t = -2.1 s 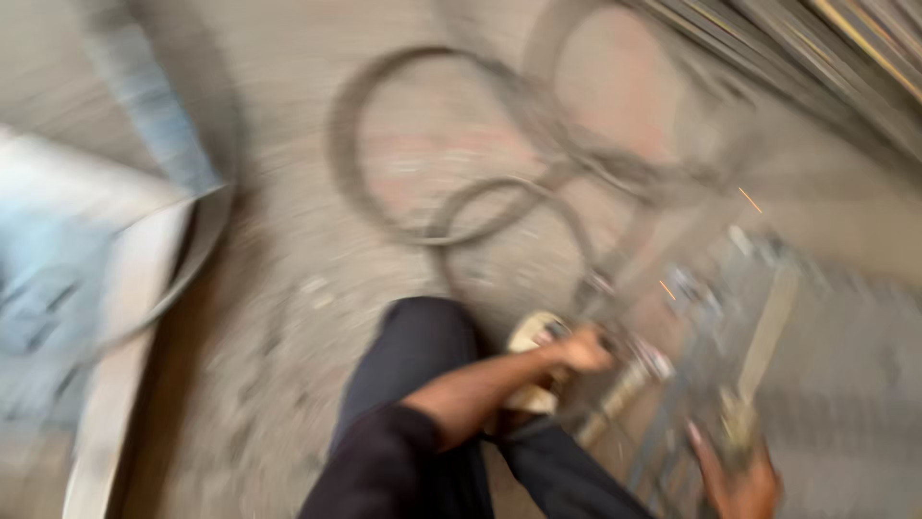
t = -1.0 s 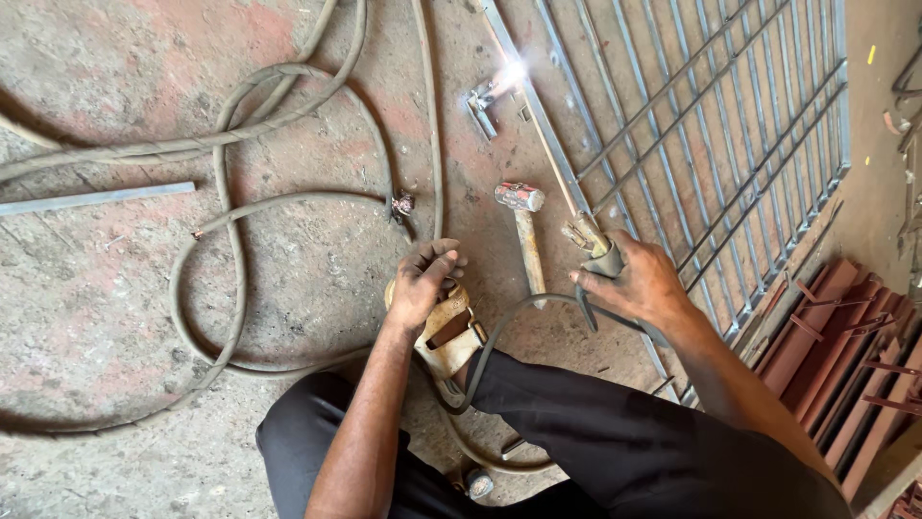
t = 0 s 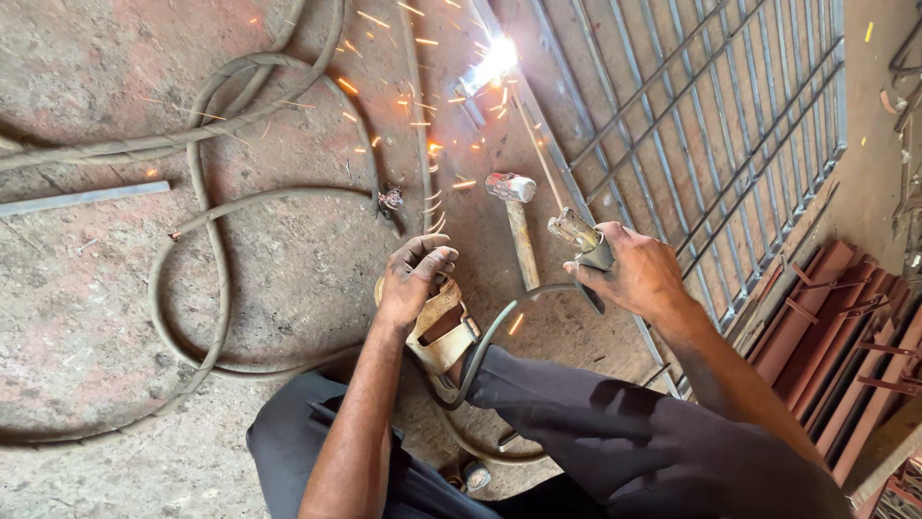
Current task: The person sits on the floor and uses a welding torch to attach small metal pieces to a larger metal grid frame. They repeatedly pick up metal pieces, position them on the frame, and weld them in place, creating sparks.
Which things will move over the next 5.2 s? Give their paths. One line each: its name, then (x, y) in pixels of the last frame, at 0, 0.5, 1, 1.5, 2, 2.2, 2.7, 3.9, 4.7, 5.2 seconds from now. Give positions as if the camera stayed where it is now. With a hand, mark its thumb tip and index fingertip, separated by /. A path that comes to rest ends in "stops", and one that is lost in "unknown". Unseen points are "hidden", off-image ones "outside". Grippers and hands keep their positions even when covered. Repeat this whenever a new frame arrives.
welding electrode holder with rod: (589, 248) (592, 254) (586, 251) (586, 248) (586, 248) (587, 245) (587, 241) (572, 240) (565, 237) (572, 225)
left hand: (442, 252)/(446, 241) (437, 251)/(443, 240) (443, 251)/(446, 239) (441, 250)/(445, 239) (437, 251)/(443, 239) (438, 252)/(443, 240) (440, 248)/(443, 238) (428, 242)/(432, 231) (421, 236)/(426, 225) (419, 236)/(426, 225)
right hand: (568, 272)/(599, 231) (574, 280)/(603, 245) (566, 276)/(590, 241) (565, 276)/(591, 238) (566, 276)/(595, 240) (567, 272)/(595, 237) (568, 267)/(594, 228) (555, 266)/(590, 227) (546, 258)/(590, 229) (552, 242)/(584, 218)

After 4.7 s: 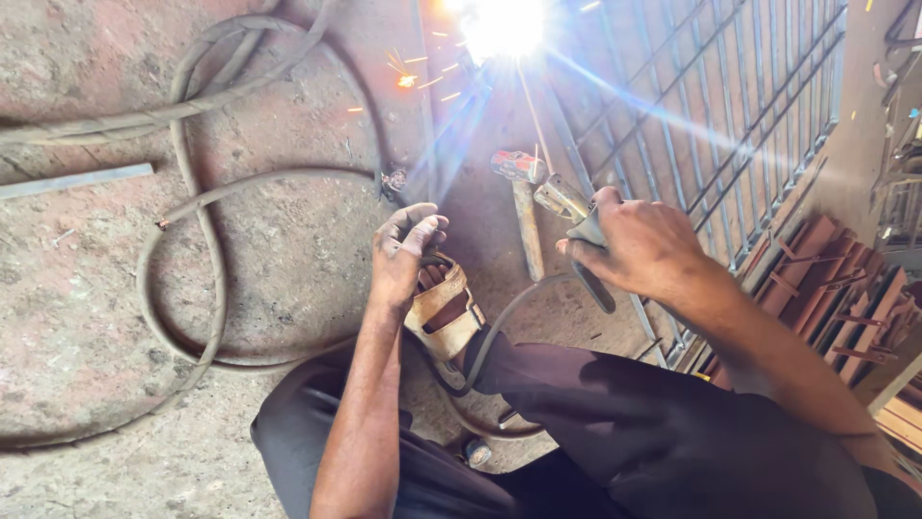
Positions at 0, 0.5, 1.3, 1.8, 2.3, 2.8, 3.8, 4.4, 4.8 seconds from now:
welding electrode holder with rod: (583, 225) (590, 212) stops
right hand: (563, 248)/(609, 216) (571, 230)/(602, 204) (566, 220)/(599, 193) (564, 223)/(598, 195) stops

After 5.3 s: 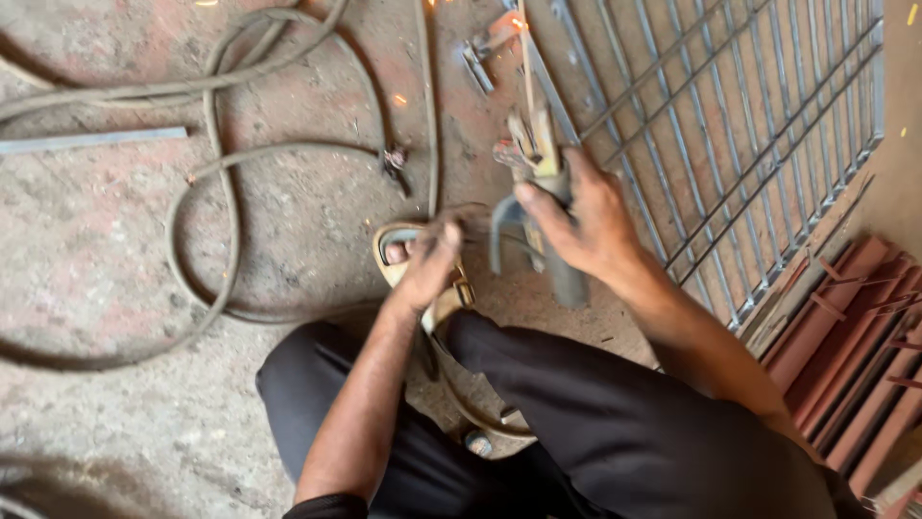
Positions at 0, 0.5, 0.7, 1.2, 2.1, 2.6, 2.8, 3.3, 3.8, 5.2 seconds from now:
welding electrode holder with rod: (547, 195) (609, 298) (555, 309) (373, 380) (464, 333) (465, 360) (464, 369) (440, 378) (446, 391) (414, 431)
red-headed hammer with wooden handle: (509, 154) (509, 154) (509, 154) (523, 179) (513, 180) (530, 114) (510, 120) (580, 90) (541, 126) (495, 145)
thin welding holder cable: (483, 231) (448, 437) outside (591, 502) (617, 464) (614, 476) (617, 478) (589, 479) (593, 482) (526, 415)
left hand: (461, 229)/(476, 210) (585, 309)/(579, 311) (563, 308)/(557, 297) (377, 384)/(376, 348) (452, 351)/(463, 357) (456, 382)/(469, 379) (454, 389)/(466, 386) (434, 406)/(446, 405) (439, 430)/(453, 430) (420, 485)/(430, 466)
right hand: (527, 188)/(543, 164) (638, 285)/(636, 255) (658, 305)/(675, 274) (519, 240)/(539, 218) (509, 227)/(523, 217) (528, 176)/(539, 160) (519, 172)/(531, 158) (553, 159)/(561, 142) (545, 187)/(548, 177) (482, 177)/(483, 184)

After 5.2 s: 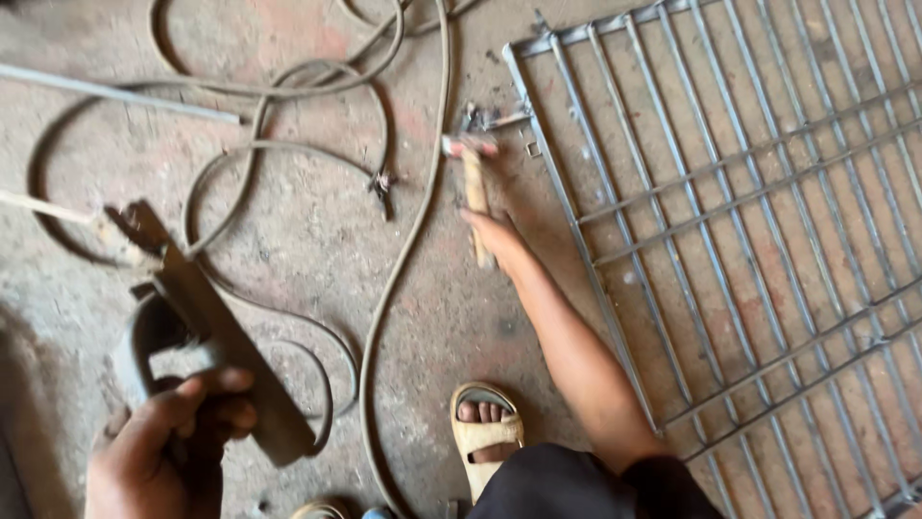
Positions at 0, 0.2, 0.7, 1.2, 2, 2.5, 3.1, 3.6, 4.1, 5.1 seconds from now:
welding electrode holder with rod: (202, 332) (159, 309) (364, 245) (451, 254) (492, 213) stops
red-headed hammer with wooden handle: (474, 185) (457, 174) (478, 203) stops
thin welding holder cable: (317, 368) (317, 351) (378, 401) (359, 300) (436, 258) stops
left hand: (173, 387)/(202, 383) (142, 361)/(173, 355) (372, 283)/(376, 282) (453, 263)/(446, 262) (565, 243)/(536, 191) (620, 294)/(635, 264) (570, 284)/(589, 267) (570, 296)/(585, 284) (577, 298)/(587, 284) (545, 270)/(541, 258)
right hand: (461, 216)/(466, 227) (441, 207)/(446, 214) (530, 302)/(532, 296) (484, 307)/(461, 302) (628, 387)/(617, 386) outside outside outside outside (622, 495)/(617, 500)

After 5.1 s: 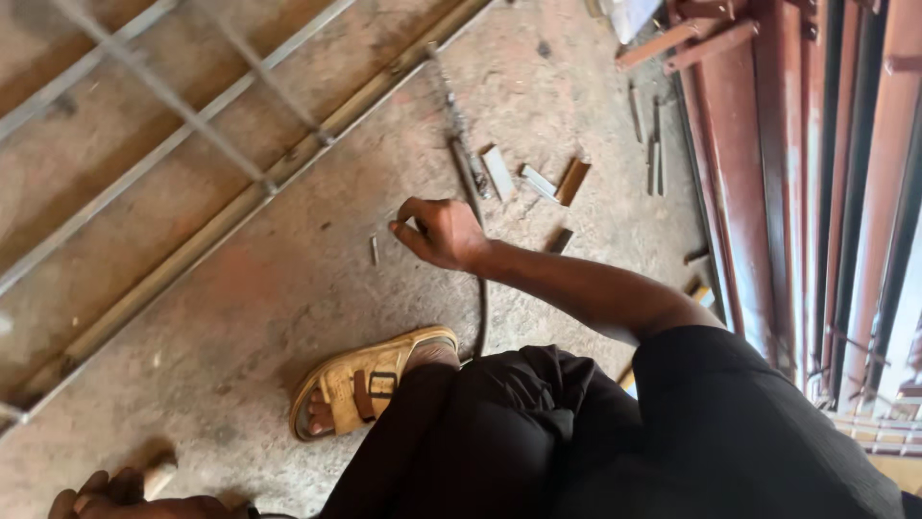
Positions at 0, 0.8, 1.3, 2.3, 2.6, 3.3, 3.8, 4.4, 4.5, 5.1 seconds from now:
welding electrode holder with rod: outside outside outside outside outside (164, 372) (186, 364) (103, 434) outside outside
thin welding holder cable: outside outside outside outside outside outside (327, 504) outside outside (221, 487)
left hand: (119, 484)/(103, 480) (93, 447)/(84, 432) (162, 318)/(143, 304) outside outside (191, 469)/(202, 459) (377, 455)/(388, 453) (200, 454)/(148, 446) (172, 440)/(134, 434) (78, 513)/(70, 472)
right hand: (397, 227)/(405, 220) (575, 68)/(581, 64) (361, 44)/(362, 32) outside/(178, 507) outside (182, 314)/(166, 303) (212, 319)/(210, 308) (158, 350)/(143, 356) (136, 403)/(104, 401) (587, 194)/(589, 185)

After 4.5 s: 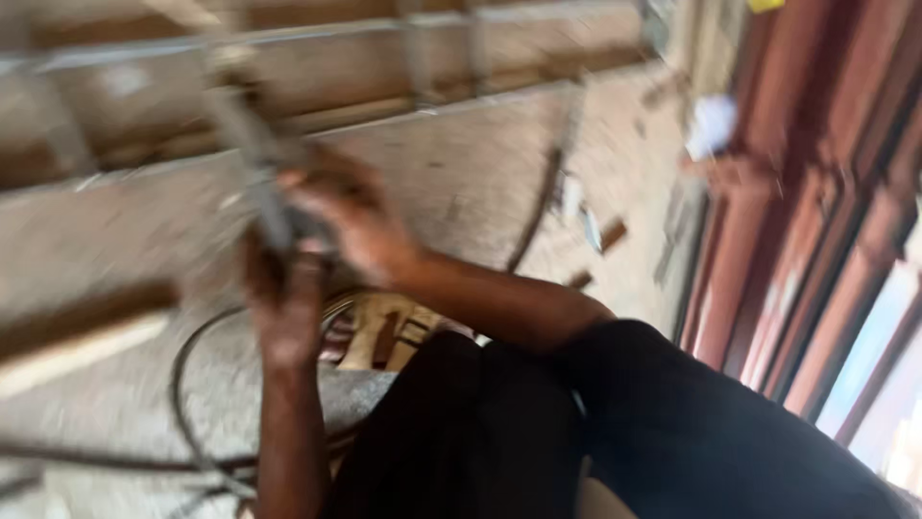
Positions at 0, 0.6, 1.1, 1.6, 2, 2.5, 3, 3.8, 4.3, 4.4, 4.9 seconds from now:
welding electrode holder with rod: (262, 166) (248, 227) (216, 261) (246, 257) (244, 262) (289, 207) (223, 238) (493, 82) (326, 96) (186, 95) (138, 208)
thin welding holder cable: (180, 375) (372, 306) (349, 304) (368, 305) (365, 308) (237, 354) (131, 426) (324, 279) (259, 317) (189, 326) (142, 327)
small gray metal piece: (591, 228) (591, 228) (591, 228) (591, 228) (636, 334) (437, 307) (201, 276) (169, 232) (92, 210) outside outside
small rusty metal piece: (612, 235) (612, 235) (665, 352) (637, 354) (640, 352) hidden hidden hidden hidden hidden hidden
left hand: (318, 258)/(287, 231) (297, 238)/(287, 210) (254, 260)/(248, 238) (296, 264)/(277, 234) (297, 270)/(273, 234) (346, 283)/(358, 287) (292, 343)/(246, 293) (230, 241)/(212, 248) (117, 230)/(139, 216) (8, 209)/(33, 195) outside
right hand: (330, 212)/(309, 191) (630, 361)/(633, 357) (634, 357)/(630, 347) (621, 362)/(623, 363) (592, 331)/(601, 326) (607, 329)/(614, 326) (253, 229)/(254, 214) (476, 121)/(478, 72) (318, 176)/(302, 40) (185, 190)/(146, 46) (181, 285)/(73, 165)

